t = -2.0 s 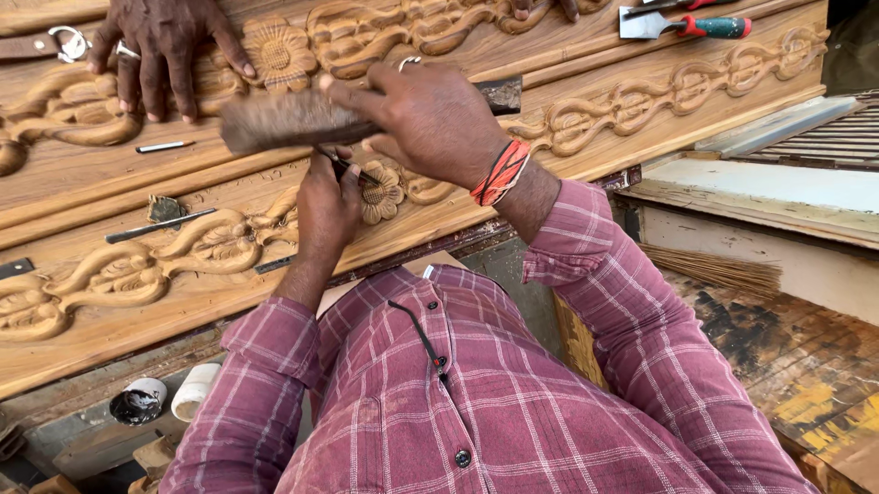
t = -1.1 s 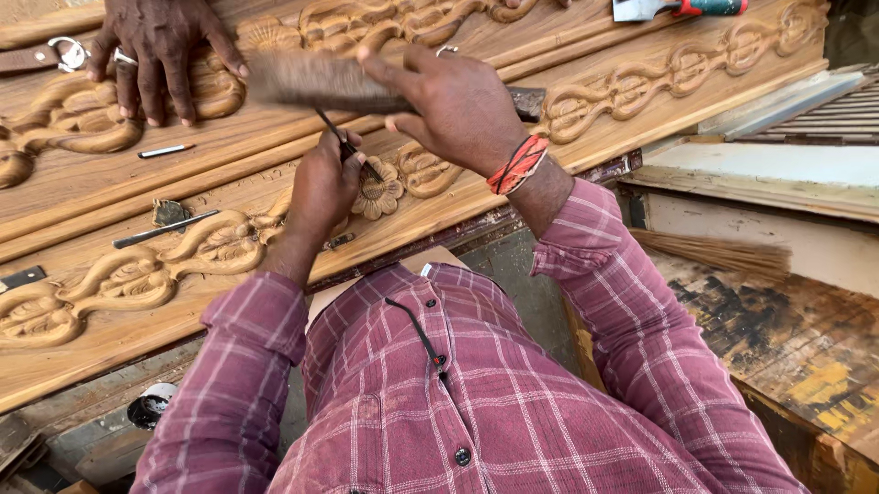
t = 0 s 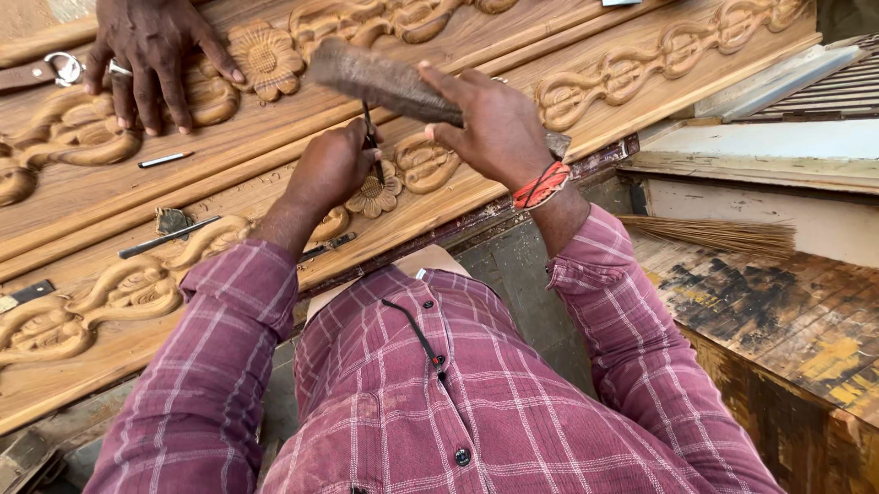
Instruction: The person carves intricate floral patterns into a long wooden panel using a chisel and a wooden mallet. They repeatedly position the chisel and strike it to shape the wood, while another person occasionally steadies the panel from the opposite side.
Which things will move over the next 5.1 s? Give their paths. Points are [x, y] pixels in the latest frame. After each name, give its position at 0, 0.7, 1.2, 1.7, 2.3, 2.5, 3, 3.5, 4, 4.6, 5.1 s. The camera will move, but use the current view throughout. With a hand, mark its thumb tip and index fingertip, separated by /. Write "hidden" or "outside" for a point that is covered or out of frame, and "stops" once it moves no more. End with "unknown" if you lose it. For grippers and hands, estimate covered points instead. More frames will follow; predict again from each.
dark wooden mallet stick: [426, 100] [445, 89] [459, 94] [476, 128] [478, 177] [465, 177] [469, 170] [457, 150] [450, 130] [439, 109] [426, 95]
thin metal carving chisel: [372, 140] [386, 132] [395, 131] [398, 126] [401, 153] [404, 155] [410, 145] [405, 128] [400, 117] [381, 110] [368, 108]
left hand: [381, 154]/[373, 141] [390, 151]/[384, 137] [387, 147]/[387, 141] [386, 144]/[393, 139] [387, 144]/[404, 148] [389, 143]/[403, 151] [389, 138]/[396, 145] [379, 125]/[387, 129] [373, 123]/[376, 129] [354, 119]/[361, 124] [337, 122]/[347, 121]
right hand: [423, 137]/[427, 63] [444, 132]/[464, 64] [456, 150]/[481, 89] [463, 168]/[498, 129] [455, 215]/[495, 192] [435, 211]/[480, 192] [433, 202]/[480, 183] [435, 187]/[483, 156] [446, 175]/[483, 140] [438, 159]/[470, 106] [419, 133]/[452, 77]

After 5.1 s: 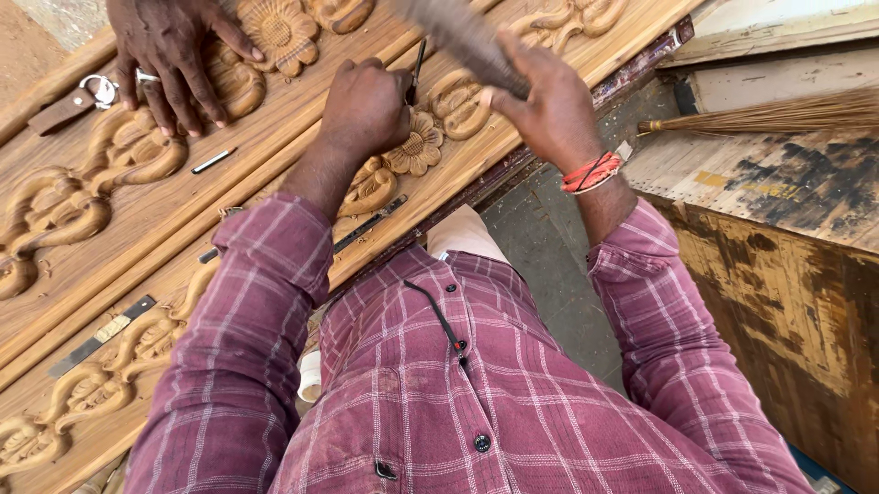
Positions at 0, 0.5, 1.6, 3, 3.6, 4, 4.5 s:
dark wooden mallet stick: [481, 52] [461, 36] [405, 66] [499, 66] [506, 91] [516, 119] [550, 139]
thin metal carving chisel: [415, 80] [392, 84] [359, 122] [438, 82] [451, 104] [458, 120] [470, 118]
left hand: [388, 103]/[396, 98] [384, 115]/[384, 106] [375, 132]/[363, 129] [425, 97]/[427, 90] [432, 104]/[438, 107] [444, 113]/[450, 122] [487, 105]/[477, 118]
right hand: [480, 97]/[506, 23] [456, 86]/[468, 9] [417, 103]/[388, 24] [506, 118]/[532, 54] [501, 139]/[541, 87] [493, 166]/[540, 124] [514, 170]/[559, 140]

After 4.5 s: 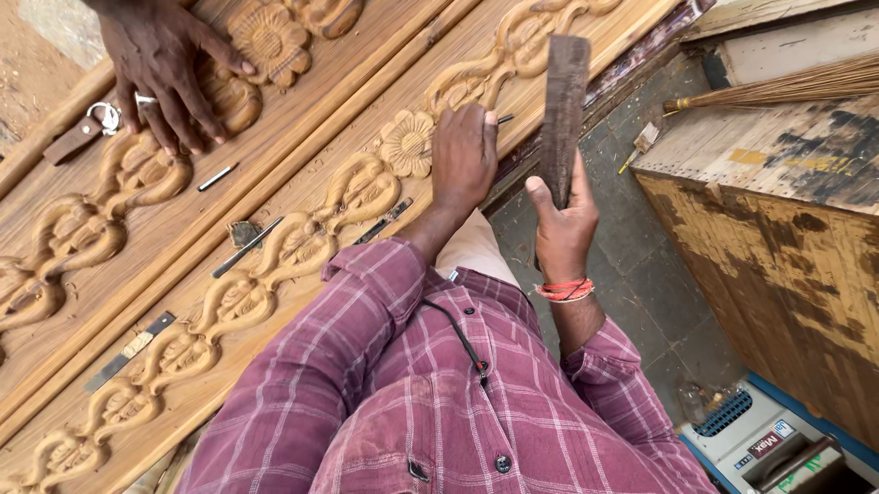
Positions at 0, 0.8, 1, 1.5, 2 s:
dark wooden mallet stick: [559, 144] [550, 159] [534, 168] [526, 176] [521, 186]
thin metal carving chisel: [474, 129] [481, 137] [480, 141] [473, 144] [466, 147]
left hand: [491, 115]/[482, 128] [503, 129]/[490, 139] [505, 131]/[492, 142] [505, 142]/[493, 149] [499, 159]/[488, 163]
right hand: [525, 180]/[568, 143] [514, 195]/[550, 170] [509, 201]/[543, 175] [502, 205]/[532, 183] [492, 214]/[520, 193]

